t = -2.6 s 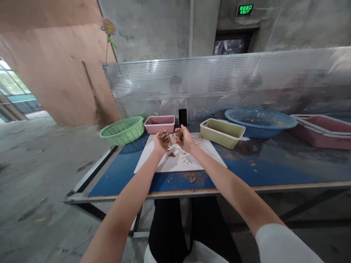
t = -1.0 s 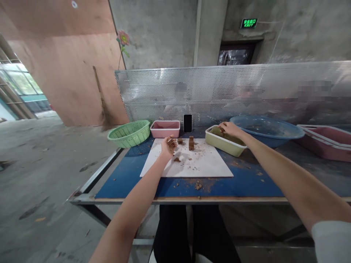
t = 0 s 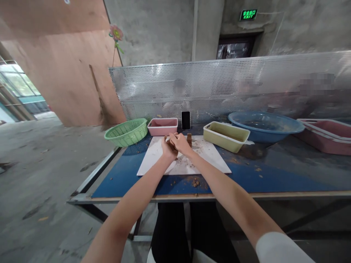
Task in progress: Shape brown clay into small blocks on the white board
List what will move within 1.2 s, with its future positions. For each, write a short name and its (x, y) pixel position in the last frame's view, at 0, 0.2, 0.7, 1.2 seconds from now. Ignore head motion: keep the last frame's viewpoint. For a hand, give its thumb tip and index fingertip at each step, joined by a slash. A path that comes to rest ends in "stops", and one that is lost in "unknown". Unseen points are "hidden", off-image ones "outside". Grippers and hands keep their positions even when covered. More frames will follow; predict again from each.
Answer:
right hand: (168, 133)/(173, 144) (165, 139)/(168, 138) (173, 135)/(172, 131) (180, 131)/(176, 130)

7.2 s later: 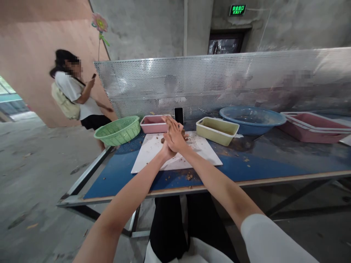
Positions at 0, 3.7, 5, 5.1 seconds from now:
left hand: (173, 129)/(179, 123) (170, 133)/(173, 135) stops
right hand: (162, 135)/(160, 118) (167, 148)/(170, 143) (171, 141)/(175, 138) (172, 140)/(176, 137)

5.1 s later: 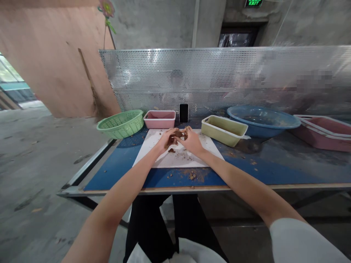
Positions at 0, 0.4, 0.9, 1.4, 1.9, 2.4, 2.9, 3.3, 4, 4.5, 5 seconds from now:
brown clay piece: hidden hidden hidden hidden hidden hidden hidden hidden hidden (223, 119) (183, 127)
left hand: (179, 130)/(179, 131) (183, 135)/(179, 131) (184, 136)/(179, 131) (184, 137)/(175, 130) (182, 136)/(174, 130) (182, 135)/(174, 130) (182, 135)/(176, 131) (178, 130)/(175, 132) (168, 127)/(169, 127) (167, 128)/(169, 128) (159, 126)/(168, 126)
right hand: (175, 137)/(180, 134) (176, 141)/(177, 133) (176, 141)/(179, 137) (177, 140)/(180, 138) (176, 141)/(176, 134) (175, 140)/(175, 134) (178, 140)/(179, 138) (178, 139)/(179, 137) (221, 124)/(223, 123) (219, 124)/(221, 123) (181, 130)/(182, 127)

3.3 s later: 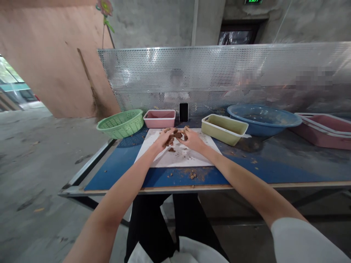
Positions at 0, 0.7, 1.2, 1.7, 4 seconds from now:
brown clay piece: hidden hidden (223, 117) (183, 126) (162, 134)
left hand: (178, 129)/(175, 131) (167, 126)/(168, 126) (167, 127)/(168, 127) (158, 125)/(168, 125) (160, 124)/(168, 123)
right hand: (178, 138)/(178, 136) (221, 123)/(223, 122) (219, 122)/(221, 122) (180, 130)/(181, 126) (159, 115)/(152, 115)

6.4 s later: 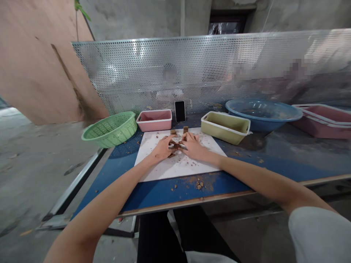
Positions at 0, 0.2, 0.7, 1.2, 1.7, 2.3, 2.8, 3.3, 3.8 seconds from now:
right hand: (178, 147)/(178, 146) (178, 147)/(178, 147) (180, 144)/(179, 142) (182, 142)/(181, 143) (182, 147)/(186, 152) (181, 149)/(185, 155) (179, 149)/(181, 153) (180, 148)/(185, 153) (181, 146)/(184, 150)

